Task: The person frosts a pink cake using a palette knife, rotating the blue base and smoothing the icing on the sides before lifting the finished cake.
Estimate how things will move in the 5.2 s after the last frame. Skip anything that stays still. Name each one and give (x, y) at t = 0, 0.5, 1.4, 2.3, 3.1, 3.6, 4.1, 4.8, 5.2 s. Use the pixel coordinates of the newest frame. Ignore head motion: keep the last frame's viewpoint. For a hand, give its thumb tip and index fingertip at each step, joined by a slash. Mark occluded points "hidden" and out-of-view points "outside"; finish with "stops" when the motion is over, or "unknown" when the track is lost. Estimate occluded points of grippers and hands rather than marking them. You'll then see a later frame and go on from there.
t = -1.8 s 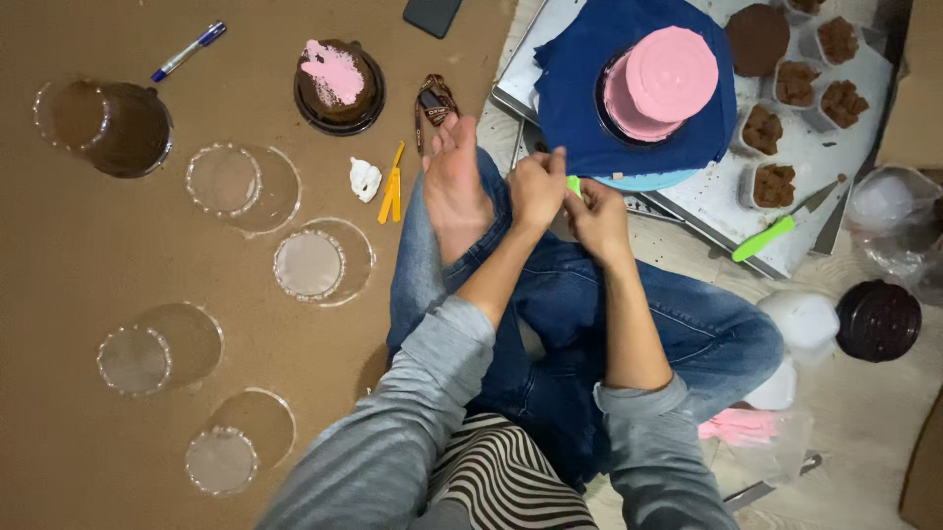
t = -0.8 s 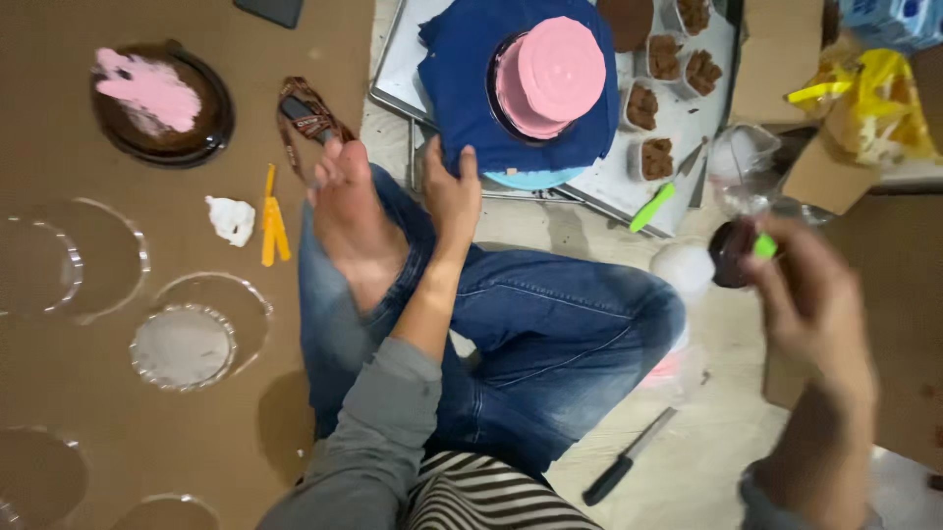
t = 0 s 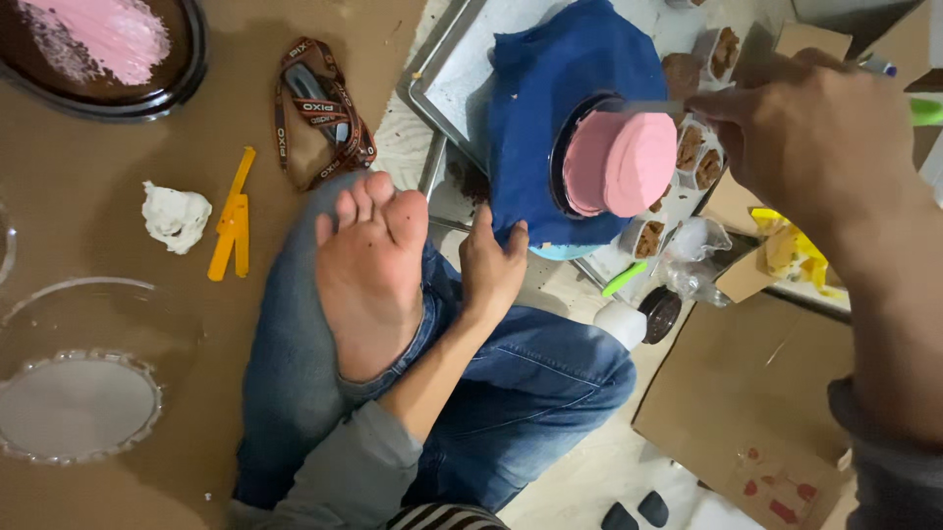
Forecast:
green-handled palette knife: (681, 107) (662, 116) (648, 126) (643, 136) (640, 136) (637, 138) (633, 145) stops
left hand: (519, 223)/(504, 222) (513, 219)/(501, 207) (507, 213)/(494, 185) (515, 219)/(483, 182) (508, 203)/(484, 173) (509, 204)/(495, 178) (510, 209)/(484, 174) stops
right hand: (709, 115)/(705, 106) (712, 113)/(694, 125) (687, 131)/(666, 124) (685, 150)/(669, 144) (690, 148)/(657, 136) (696, 140)/(659, 140) (685, 152)/(659, 153) (680, 152)/(653, 148) (682, 154)/(651, 148)

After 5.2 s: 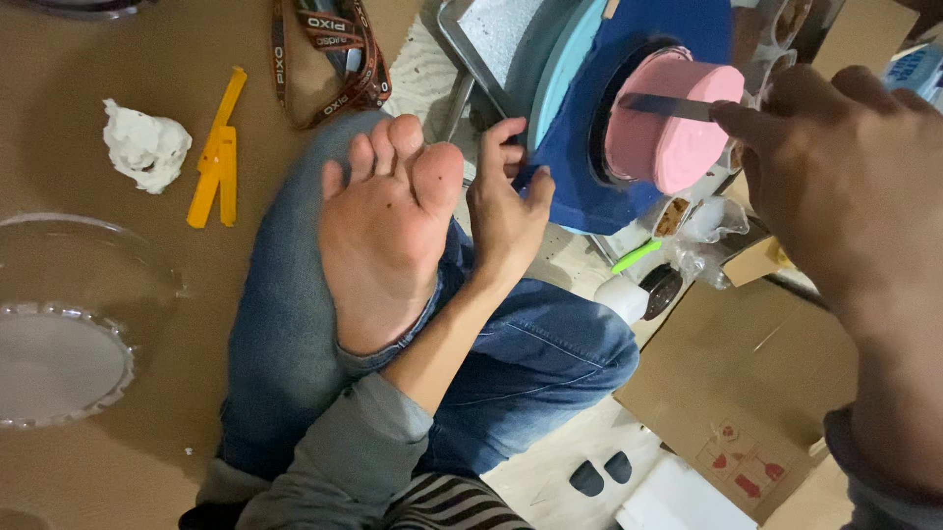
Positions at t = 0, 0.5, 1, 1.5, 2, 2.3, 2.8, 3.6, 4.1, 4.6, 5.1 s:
green-handled palette knife: (698, 110) (697, 113) (696, 117) (695, 119) (697, 120) (693, 126) (762, 53) (705, 101) (697, 111) (695, 114) (693, 119)
left hand: (539, 174)/(523, 126) (542, 182)/(513, 134) (542, 173)/(525, 131) (541, 159)/(525, 116) (547, 168)/(512, 111) (539, 155)/(518, 109) (547, 185)/(529, 160) (546, 176)/(534, 171) (544, 159)/(529, 140) (535, 163)/(513, 117) (545, 173)/(508, 124)
right hand: (761, 130)/(725, 120) (755, 131)/(725, 127) (764, 134)/(705, 129) (750, 149)/(720, 135) (762, 134)/(723, 133) (747, 147)/(714, 136) (873, 132)/(832, 92) (769, 112)/(750, 119) (750, 123)/(731, 121) (751, 132)/(727, 117) (742, 142)/(726, 131)

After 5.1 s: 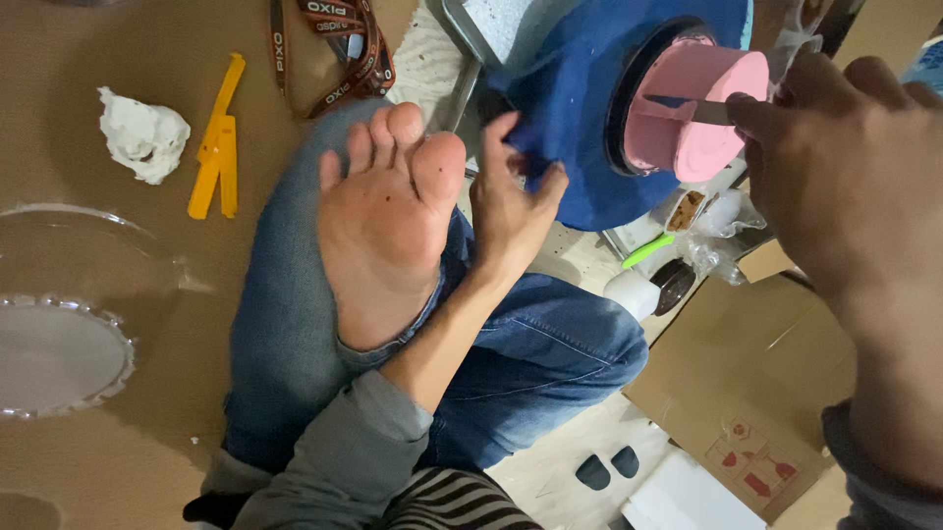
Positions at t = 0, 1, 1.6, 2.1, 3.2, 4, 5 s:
green-handled palette knife: (713, 112) (713, 115) (708, 122) (707, 119) (706, 122) (815, 359) (672, 430)
pink frosted cake on black base: (691, 109) (693, 109) (691, 114) (690, 113) (687, 114) (688, 143) (688, 143)
turntable covered with blue cloth: (628, 100) (631, 99) (633, 101) (633, 102) (631, 102) (623, 135) (623, 135)
left hand: (555, 168)/(517, 117) (550, 145)/(513, 89) (549, 170)/(523, 116) (544, 144)/(517, 99) (545, 142)/(515, 89) (548, 145)/(541, 104) (501, 43)/(461, 89)
right hand: (765, 137)/(749, 124) (781, 137)/(749, 130) (755, 135)/(741, 113) (777, 141)/(740, 128) (761, 144)/(744, 135) (822, 382)/(813, 374) (661, 434)/(669, 415)

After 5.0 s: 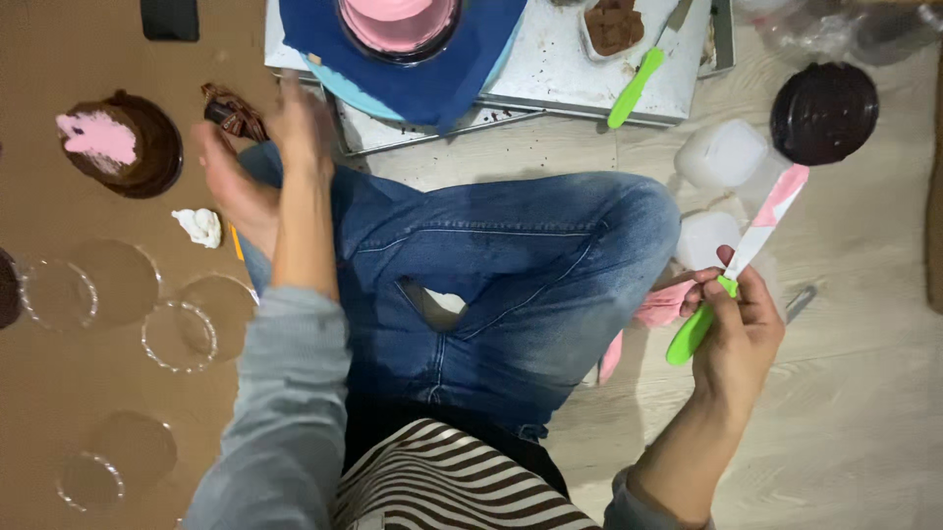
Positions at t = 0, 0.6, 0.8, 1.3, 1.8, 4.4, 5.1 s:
green-handled palette knife: (734, 269) (751, 283) (755, 285) (756, 293) (758, 293) (758, 277) (769, 302)
pink frosted cake on black base: (398, 21) (396, 49) (393, 45) (386, 36) (380, 28) hidden outside
turntable covered with blue cloth: (401, 56) (397, 73) (382, 76) (380, 78) (378, 51) outside outside
left hand: (287, 70)/(292, 109) (325, 80)/(332, 87) (320, 77)/(315, 84) (294, 65)/(304, 104) (376, 74)/(367, 57) outside (354, 72)/(349, 50)
right hand: (709, 280)/(722, 253) (725, 294)/(737, 269) (730, 297)/(739, 273) (732, 306)/(742, 281) (730, 303)/(742, 278) (730, 285)/(745, 260) (751, 311)/(757, 285)

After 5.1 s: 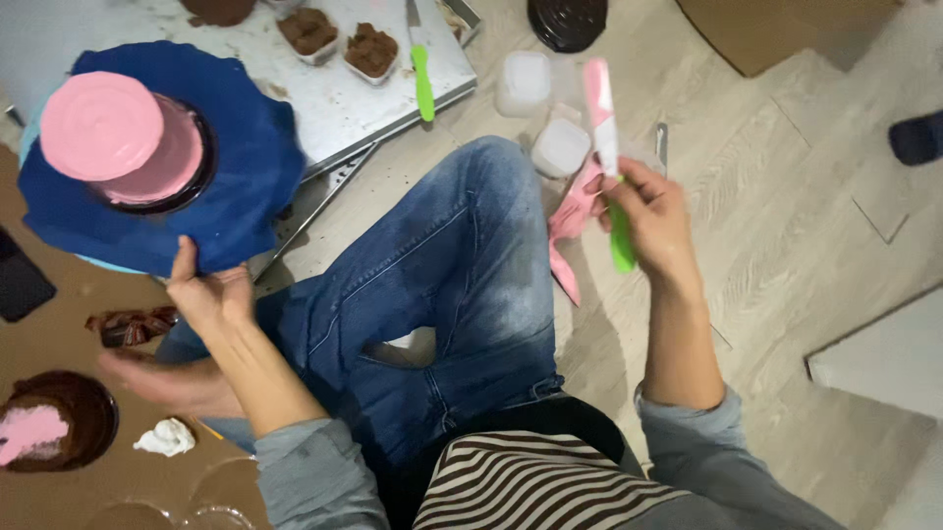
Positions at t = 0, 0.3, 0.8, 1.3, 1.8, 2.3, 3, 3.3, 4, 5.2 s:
green-handled palette knife: (610, 166) (648, 175) (626, 153) (728, 176) (698, 253) (504, 244) (633, 283) (659, 290) (658, 285) (651, 283)
pink frosted cake on black base: (122, 138) (127, 140) (133, 152) (153, 168) stops
turntable covered with blue cloth: (162, 162) (162, 167) (169, 178) (253, 213) stops
piping bag of pink icing: (575, 209) (575, 209) (575, 209) (575, 209) (577, 209) (376, 181) (560, 189) (585, 206) stops
left hand: (187, 234)/(172, 219) (196, 236)/(180, 217) (141, 317)/(177, 254) (550, 223)/(545, 216) (580, 290)/(582, 284) (458, 223)/(445, 211) (592, 246)/(585, 237) (614, 260)/(609, 253) (609, 258)/(605, 252) (608, 253)/(611, 252)
right hand: (604, 182)/(595, 162) (643, 186)/(631, 169) (625, 169)/(616, 157) (723, 188)/(717, 171) (701, 257)/(689, 251) (513, 252)/(505, 246) (633, 296)/(629, 290) (664, 304)/(659, 296) (664, 296)/(658, 290) (656, 296)/(648, 294)

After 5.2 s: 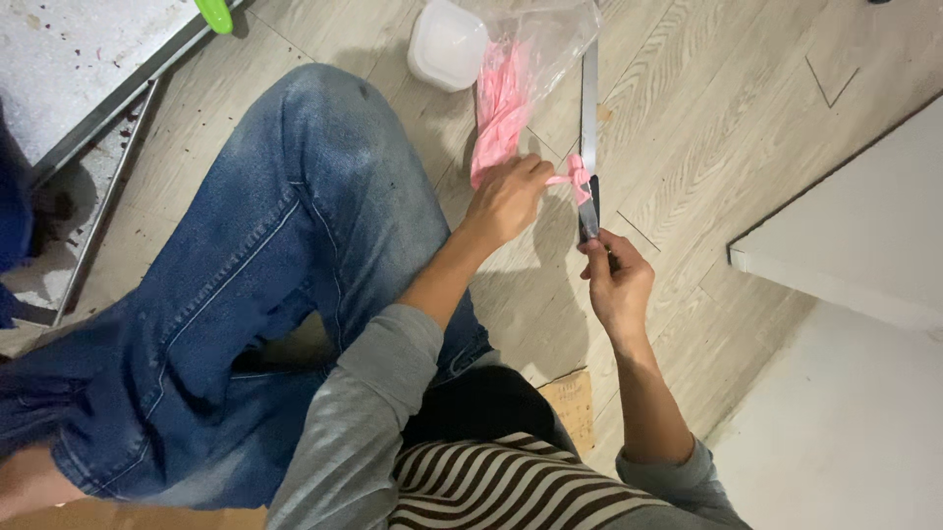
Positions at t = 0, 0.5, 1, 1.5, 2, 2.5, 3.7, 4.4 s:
green-handled palette knife: (589, 225) (593, 223) (590, 226) (551, 187) (367, 170) outside outside outside
turntable covered with blue cloth: (12, 221) (12, 221) (12, 221) (12, 221) (12, 221) outside outside outside
piping bag of pink icing: (502, 113) (504, 116) (506, 115) (417, 74) (375, 264) hidden hidden hidden
left hand: (542, 181)/(546, 179) (549, 189)/(544, 179) (545, 179)/(545, 177) (489, 149)/(485, 134) (232, 311)/(190, 295) outside outside outside
right hand: (595, 242)/(586, 239) (596, 242)/(589, 234) (594, 245)/(587, 238) (551, 196)/(538, 187) (391, 215)/(389, 189) outside outside outside

